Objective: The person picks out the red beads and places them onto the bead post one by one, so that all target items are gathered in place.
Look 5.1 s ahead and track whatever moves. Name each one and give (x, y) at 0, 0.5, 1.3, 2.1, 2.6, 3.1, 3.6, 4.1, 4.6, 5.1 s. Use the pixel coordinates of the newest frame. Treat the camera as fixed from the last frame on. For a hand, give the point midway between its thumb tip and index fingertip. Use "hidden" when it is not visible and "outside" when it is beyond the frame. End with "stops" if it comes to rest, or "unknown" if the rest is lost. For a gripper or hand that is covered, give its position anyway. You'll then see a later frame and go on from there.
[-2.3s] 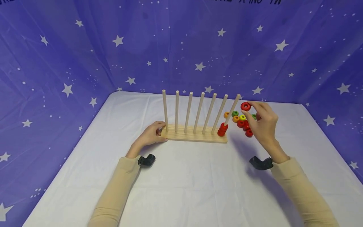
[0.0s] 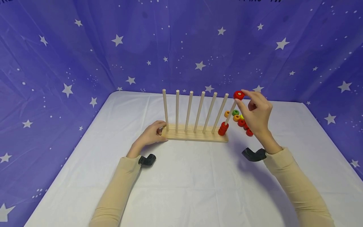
red bead: (239, 95) (237, 99) (233, 106) (229, 115) (227, 119) (226, 122) stops
right hand: (239, 94) (238, 98) (233, 105) (229, 115) (227, 120) (226, 124) (229, 123) (240, 123) (250, 126) (252, 130)

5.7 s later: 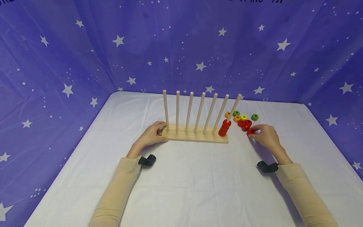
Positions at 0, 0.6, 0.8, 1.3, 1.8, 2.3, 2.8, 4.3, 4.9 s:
red bead: (250, 132) (251, 133) (252, 132) (253, 129) (252, 124) (250, 119) (249, 112) (243, 97) (240, 95)
right hand: (251, 133) (251, 134) (252, 134) (254, 130) (252, 124) (251, 118) (250, 113) (243, 96) (239, 94)

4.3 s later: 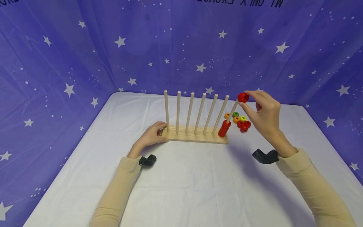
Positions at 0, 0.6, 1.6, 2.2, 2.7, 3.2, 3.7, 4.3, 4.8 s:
red bead: (243, 98) (240, 95) (236, 103) (232, 112) (229, 117) (228, 120) stops
right hand: (242, 97) (239, 95) (236, 103) (231, 114) (229, 118) (228, 122) (231, 121) (241, 121) (245, 124)

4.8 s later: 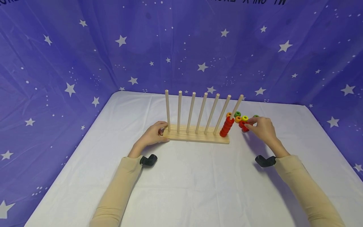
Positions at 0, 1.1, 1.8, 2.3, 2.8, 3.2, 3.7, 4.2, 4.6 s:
red bead: (245, 129) (245, 130) (248, 131) (249, 130) (248, 129) (250, 124) (251, 118) (252, 112) (251, 107)
right hand: (247, 124) (246, 129) (247, 132) (248, 131) (248, 130) (249, 124) (251, 118) (251, 112) (250, 108)

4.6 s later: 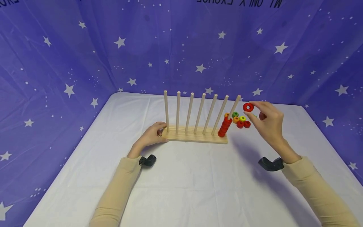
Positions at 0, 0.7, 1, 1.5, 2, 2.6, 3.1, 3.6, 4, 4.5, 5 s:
red bead: (248, 107) (246, 101) (243, 98) (240, 95) (240, 95) (239, 97) (235, 105) (231, 113) (230, 116) stops
right hand: (248, 108) (246, 101) (243, 99) (240, 95) (240, 95) (238, 98) (235, 105) (231, 113) (230, 116) (231, 118) (238, 121)

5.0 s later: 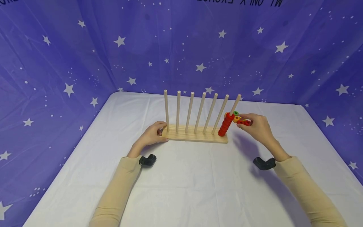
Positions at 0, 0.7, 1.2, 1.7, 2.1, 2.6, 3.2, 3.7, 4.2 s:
right hand: (239, 121) (246, 121) (245, 121) (243, 123) (239, 125) (240, 126) (242, 126) (243, 123) (244, 119)

